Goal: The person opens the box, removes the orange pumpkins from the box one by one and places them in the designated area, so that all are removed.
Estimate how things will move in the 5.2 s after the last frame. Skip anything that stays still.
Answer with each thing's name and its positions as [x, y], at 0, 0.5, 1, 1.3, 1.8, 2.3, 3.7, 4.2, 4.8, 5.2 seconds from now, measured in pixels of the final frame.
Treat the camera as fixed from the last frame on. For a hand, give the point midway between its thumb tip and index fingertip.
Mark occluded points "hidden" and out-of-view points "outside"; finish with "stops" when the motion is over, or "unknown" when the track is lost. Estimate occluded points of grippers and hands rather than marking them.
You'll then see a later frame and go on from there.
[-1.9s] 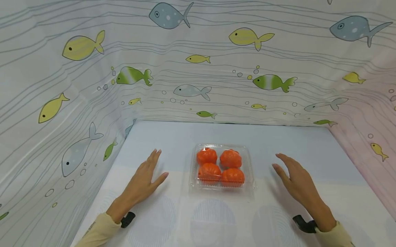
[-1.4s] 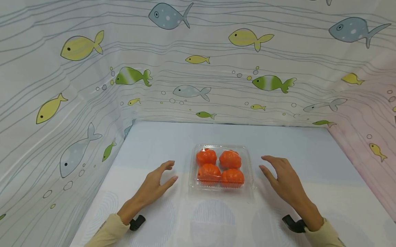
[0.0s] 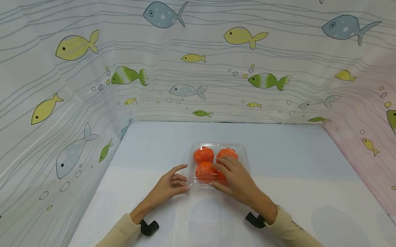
right hand: [207, 177] [195, 179] [192, 179] [192, 178] [192, 177] [193, 177] [196, 177] [209, 177] [220, 178] [227, 179]

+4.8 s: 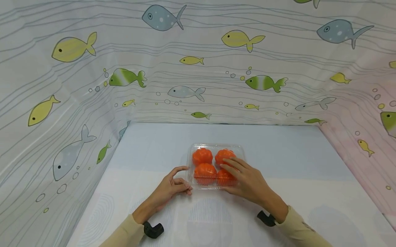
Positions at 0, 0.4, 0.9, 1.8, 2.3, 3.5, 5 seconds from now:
right hand: [219, 179] [225, 180] [231, 180] [233, 175] [233, 174] [232, 174] [243, 153]

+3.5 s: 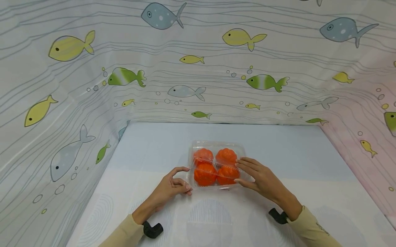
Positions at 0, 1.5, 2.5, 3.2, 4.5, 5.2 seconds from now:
clear plastic hinged box: [217, 165] [218, 165] [217, 159] [217, 154] [217, 153] [216, 158]
right hand: [232, 175] [244, 154] [250, 133] [246, 124] [236, 135] [235, 137]

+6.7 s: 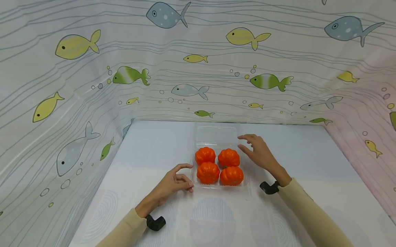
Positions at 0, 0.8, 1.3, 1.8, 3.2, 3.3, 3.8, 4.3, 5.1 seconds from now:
small orange pumpkin: [231, 176] [231, 176] [230, 178] [229, 178] [237, 169] [239, 167] [247, 162] [254, 155] [263, 148]
right hand: [235, 144] [228, 163] [225, 172] [224, 179] [234, 171] [236, 169] [243, 164] [252, 158] [261, 151]

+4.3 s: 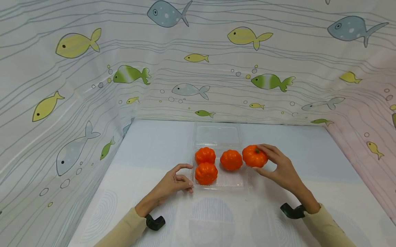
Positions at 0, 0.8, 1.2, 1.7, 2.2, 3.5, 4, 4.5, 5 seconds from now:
small orange pumpkin: [255, 156] [264, 149] [267, 146] [269, 144] stops
right hand: [253, 159] [262, 152] [264, 148] [266, 146] [267, 145] [263, 140] [250, 143] [238, 150] [228, 157]

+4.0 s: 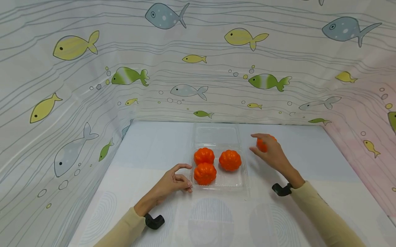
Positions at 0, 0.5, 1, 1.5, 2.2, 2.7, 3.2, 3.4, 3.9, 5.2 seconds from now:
small orange pumpkin: [230, 161] [230, 161] [229, 161] [225, 167] [225, 172] [226, 164] [227, 160] [228, 159] [230, 157] [250, 153]
right hand: [248, 143] [236, 149] [226, 156] [221, 161] [219, 172] [220, 165] [222, 162] [223, 161] [226, 159] [247, 154]

